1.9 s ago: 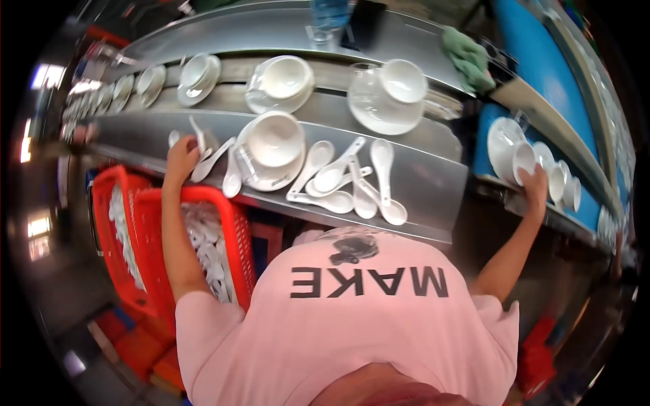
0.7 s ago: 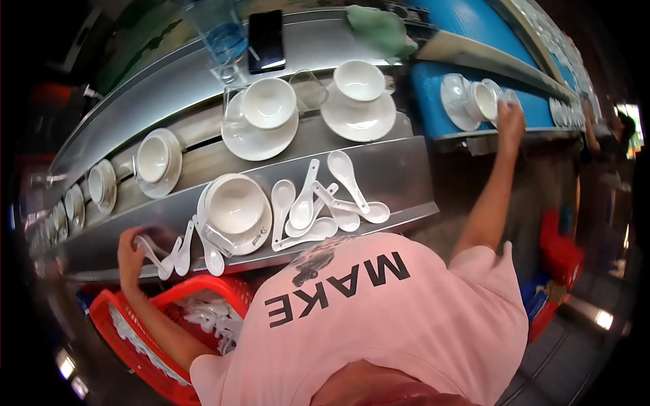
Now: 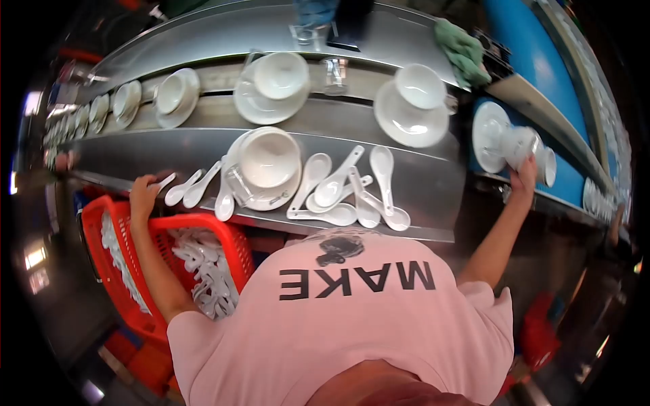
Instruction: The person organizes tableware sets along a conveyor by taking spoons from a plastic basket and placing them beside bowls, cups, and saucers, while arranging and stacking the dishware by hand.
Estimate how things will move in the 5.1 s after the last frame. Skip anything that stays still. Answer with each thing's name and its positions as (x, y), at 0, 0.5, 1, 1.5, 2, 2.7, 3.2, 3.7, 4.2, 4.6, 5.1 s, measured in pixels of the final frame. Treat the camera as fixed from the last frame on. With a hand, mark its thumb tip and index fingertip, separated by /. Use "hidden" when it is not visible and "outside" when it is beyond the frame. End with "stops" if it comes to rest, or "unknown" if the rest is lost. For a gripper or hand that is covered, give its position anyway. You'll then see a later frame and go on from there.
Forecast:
white bowl and saucer set: (503, 142) (261, 83) stops
white bowl and saucer set: (545, 165) (440, 123) (399, 99) stops
white bowl and saucer set: hidden (521, 153) (521, 153) (503, 143) (463, 129) (414, 107) (388, 103) (146, 112) stops
white bowl and saucer set: (264, 167) (264, 167) (264, 167) (264, 167) (264, 167) (264, 167) (264, 167) (257, 172) (263, 168) (369, 103) (405, 109)
white ceramic spoon: (165, 182) (152, 150) hidden hidden hidden hidden hidden hidden hidden hidden hidden
white ceramic spoon: (182, 189) (182, 189) (182, 189) (166, 139) hidden hidden hidden hidden hidden hidden hidden
white ceramic spoon: (201, 186) (201, 186) (201, 186) (201, 186) (201, 186) (201, 186) (194, 180) (187, 174) hidden hidden hidden
white ceramic spoon: (224, 193) (224, 193) (224, 193) (224, 193) (224, 193) (224, 193) (224, 193) (224, 193) (224, 193) (216, 169) (198, 118)
clear drinking glass: hidden hidden (219, 72) (219, 72) (219, 72) (200, 98) (163, 111) (163, 111) (163, 111) (163, 111) hidden
clear drinking glass: hidden hidden hidden (316, 73) (316, 73) (316, 73) (252, 96) (172, 110) stops
left hand: (154, 186)/(152, 179) (142, 161)/(141, 159) (158, 175)/(156, 168) (152, 146)/(152, 144) (208, 86)/(201, 75) (214, 94)/(197, 84) (247, 90)/(240, 73) (174, 179)/(173, 178) (171, 137)/(170, 137) (210, 170)/(209, 163) (268, 144)/(263, 137)
right hand: (520, 147)/(523, 139) (473, 121)/(473, 107) (494, 109)/(499, 100) (518, 150)/(523, 140) (488, 132)/(489, 121) (448, 110)/(445, 98) (422, 95)/(422, 82) (253, 141)/(251, 128) (278, 145)/(265, 131) (421, 97)/(418, 76) (430, 100)/(425, 88)

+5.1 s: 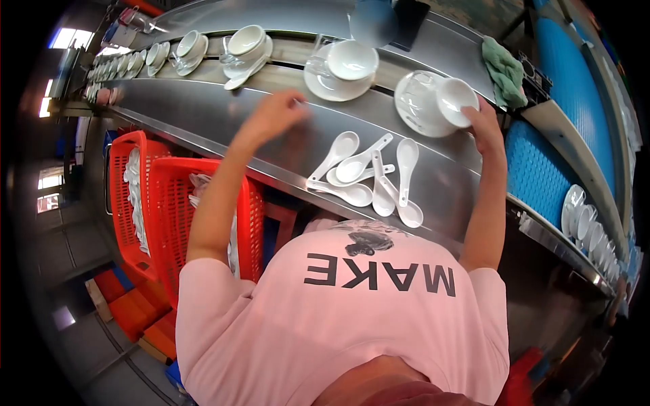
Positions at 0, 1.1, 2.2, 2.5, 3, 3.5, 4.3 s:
white bowl and saucer set: (437, 104) (272, 57) stops
white bowl and saucer set: (576, 212) (562, 198) (374, 81) stops
white bowl and saucer set: hidden hidden (562, 200) (565, 201) (546, 183) (456, 116) (252, 52)
white bowl and saucer set: hidden hidden hidden hidden hidden (575, 216) (565, 202)
white ceramic spoon: (247, 73) (189, 77) hidden hidden hidden hidden hidden
white ceramic spoon: (336, 153) (336, 153) (206, 61) hidden hidden hidden hidden
white ceramic spoon: (362, 159) (362, 159) (362, 159) (362, 159) (255, 99) hidden hidden
white ceramic spoon: (352, 176) (352, 176) (352, 176) (352, 176) (352, 176) (358, 175) (286, 91)
left hand: (305, 111)/(303, 104) (191, 81)/(189, 84) (206, 59)/(202, 57) (337, 146)/(334, 135) (240, 98)/(243, 101) (356, 165)/(354, 152) (281, 91)/(274, 82)
right hand: (464, 106)/(462, 95) (569, 212)/(573, 207) (526, 124)/(529, 116) (578, 213)/(582, 224) (560, 197)/(566, 189) (473, 113)/(471, 94) (569, 216)/(570, 213)

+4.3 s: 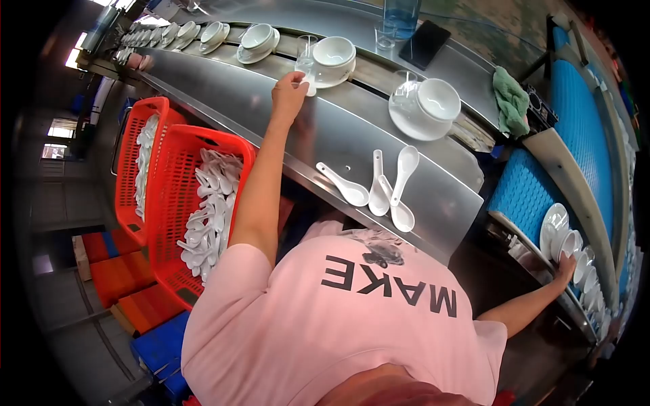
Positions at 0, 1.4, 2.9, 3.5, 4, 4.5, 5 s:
white bowl and saucer set: (559, 233) (375, 53) stops
white bowl and saucer set: hidden (567, 227) (261, 51) stops
white bowl and saucer set: hidden hidden (564, 228) (554, 212) (488, 146) (333, 77) (333, 77)
white bowl and saucer set: hidden hidden hidden hidden (573, 235) (573, 235) (552, 225)
white ceramic spoon: (378, 187) (331, 138) (318, 80) hidden hidden hidden hidden
white ceramic spoon: (397, 209) (397, 209) (397, 209) (363, 164) (372, 103) hidden hidden
white ceramic spoon: (345, 187) (345, 187) (345, 187) (345, 187) (345, 187) (328, 164) (359, 144)
left hand: (305, 84)/(300, 75) (327, 130)/(328, 127) (316, 79)/(310, 69) (374, 162)/(376, 153) (355, 96)/(352, 97) (333, 161)/(336, 150) (350, 136)/(356, 128)
right hand: (562, 250)/(563, 249) (572, 245)/(574, 250) (576, 236)/(584, 234) (556, 232)/(562, 226) (505, 158)/(505, 144) (560, 200)/(568, 197) (555, 243)/(562, 237)

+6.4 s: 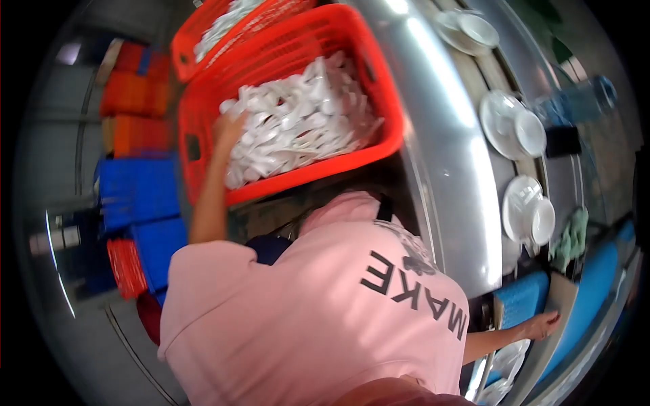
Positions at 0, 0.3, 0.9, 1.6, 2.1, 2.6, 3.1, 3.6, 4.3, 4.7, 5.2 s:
white bowl and saucer set: hidden (520, 346) (548, 323) (565, 125) stops
white bowl and saucer set: hidden hidden (511, 376) (511, 376) (505, 357) (525, 324) (547, 247) (566, 202) stops
white bowl and saucer set: hidden hidden hidden hidden hidden hidden (523, 378) (523, 378) (510, 358) (520, 338) (533, 221)
white ceramic spoon: hidden hidden (282, 62) (499, 133) (470, 91) hidden hidden hidden hidden hidden hidden
white ceramic spoon: hidden hidden hidden (478, 169) (478, 169) (478, 169) (478, 169) (493, 169) hidden hidden hidden
white ceramic spoon: hidden hidden hidden hidden hidden hidden hidden (488, 181) (488, 181) (488, 181) (509, 177)
clear drinking glass: hidden hidden hidden hidden hidden hidden hidden (514, 173) (537, 196) (580, 227) (580, 227)
left hand: (249, 116)/(241, 120) (264, 113)/(246, 112) (275, 76)/(271, 73) (487, 121)/(500, 123) (456, 86)/(461, 79) (515, 143)/(527, 132) (460, 124)/(477, 125) (458, 126)/(456, 120) (513, 160)/(521, 140) (509, 144)/(522, 125) (482, 148)/(481, 144)
right hand: (555, 313)/(558, 315) (510, 365)/(508, 366) (519, 328)/(527, 327) (550, 288)/(551, 284) (499, 372)/(501, 370) (515, 337)/(522, 336) (541, 246)/(546, 236) (542, 311)/(547, 307) (506, 368)/(501, 368) (511, 353)/(517, 353) (541, 240)/(547, 231)

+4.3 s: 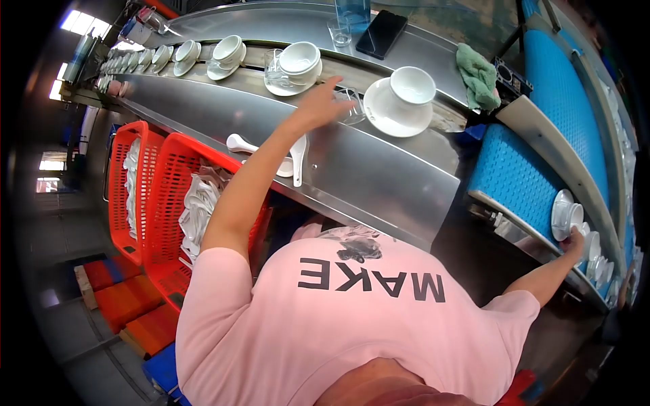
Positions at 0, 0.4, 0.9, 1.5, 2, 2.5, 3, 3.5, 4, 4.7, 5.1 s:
white bowl and saucer set: (567, 216) (548, 197) (423, 115) (388, 100) (388, 100) (388, 100) (388, 100) (388, 100) (388, 100) (388, 100) hidden
white bowl and saucer set: hidden hidden (580, 223) (580, 223) (564, 220) (474, 144) (394, 100) stops
white bowl and saucer set: hidden hidden hidden hidden hidden (583, 237) (583, 237) (573, 232) (542, 200) (387, 119) (270, 64)
white ceramic spoon: (282, 166) (282, 166) (282, 166) (282, 166) (282, 166) (282, 166) (282, 166) (279, 160) (333, 115) hidden hidden
white ceramic spoon: (298, 156) (298, 156) (324, 124) hidden hidden hidden hidden hidden hidden hidden hidden
white ceramic spoon: (242, 144) (242, 144) (242, 144) (253, 145) (257, 141) (320, 105) hidden hidden hidden hidden hidden
clear drinking glass: (350, 106) (330, 78) (330, 78) hidden hidden hidden hidden hidden hidden hidden hidden
left hand: (345, 103)/(339, 82) (318, 100)/(315, 75) (312, 127)/(310, 124) (242, 134)/(253, 121) (242, 137)/(246, 128) (319, 100)/(318, 95) (301, 68)/(298, 55) (284, 157)/(281, 152) (323, 114)/(319, 115) (225, 199)/(210, 187) (220, 203)/(205, 190)
right hand: (573, 225)/(570, 230) (558, 216)/(563, 209) (453, 116)/(452, 104) (525, 148)/(526, 142) (569, 228)/(573, 224) (499, 149)/(501, 133) (446, 103)/(445, 92) (582, 243)/(584, 250) (550, 209)/(557, 194) (433, 105)/(435, 96) (482, 116)/(483, 106)

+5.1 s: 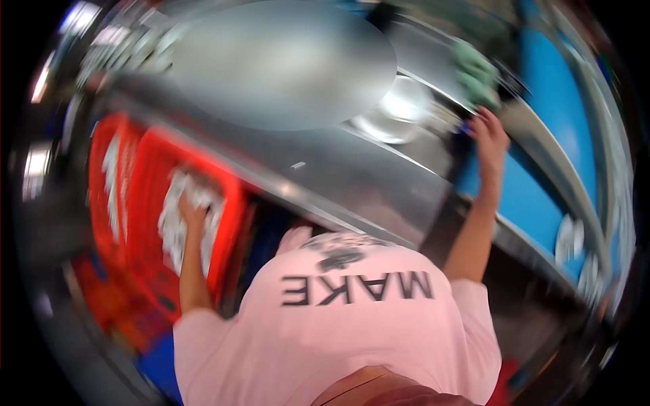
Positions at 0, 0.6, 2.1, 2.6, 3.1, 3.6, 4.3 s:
white bowl and saucer set: (569, 240) (562, 231) (367, 94) (298, 69) stops
white ceramic spoon: hidden (195, 132) (250, 118) (230, 74) hidden hidden hidden
white ceramic spoon: hidden hidden (270, 162) (270, 162) (278, 147) (279, 76) hidden
left hand: (203, 205)/(186, 192) (200, 165)/(202, 148) (246, 115)/(254, 88) (223, 79)/(219, 77) (265, 144)/(266, 139) (183, 117)/(178, 108) (199, 254)/(174, 237)
right hand: (480, 121)/(481, 110) (578, 237)/(577, 245) (399, 92)/(401, 79) (467, 195)/(463, 184) (415, 220)/(412, 218) (426, 215)/(423, 212) (509, 200)/(508, 193)

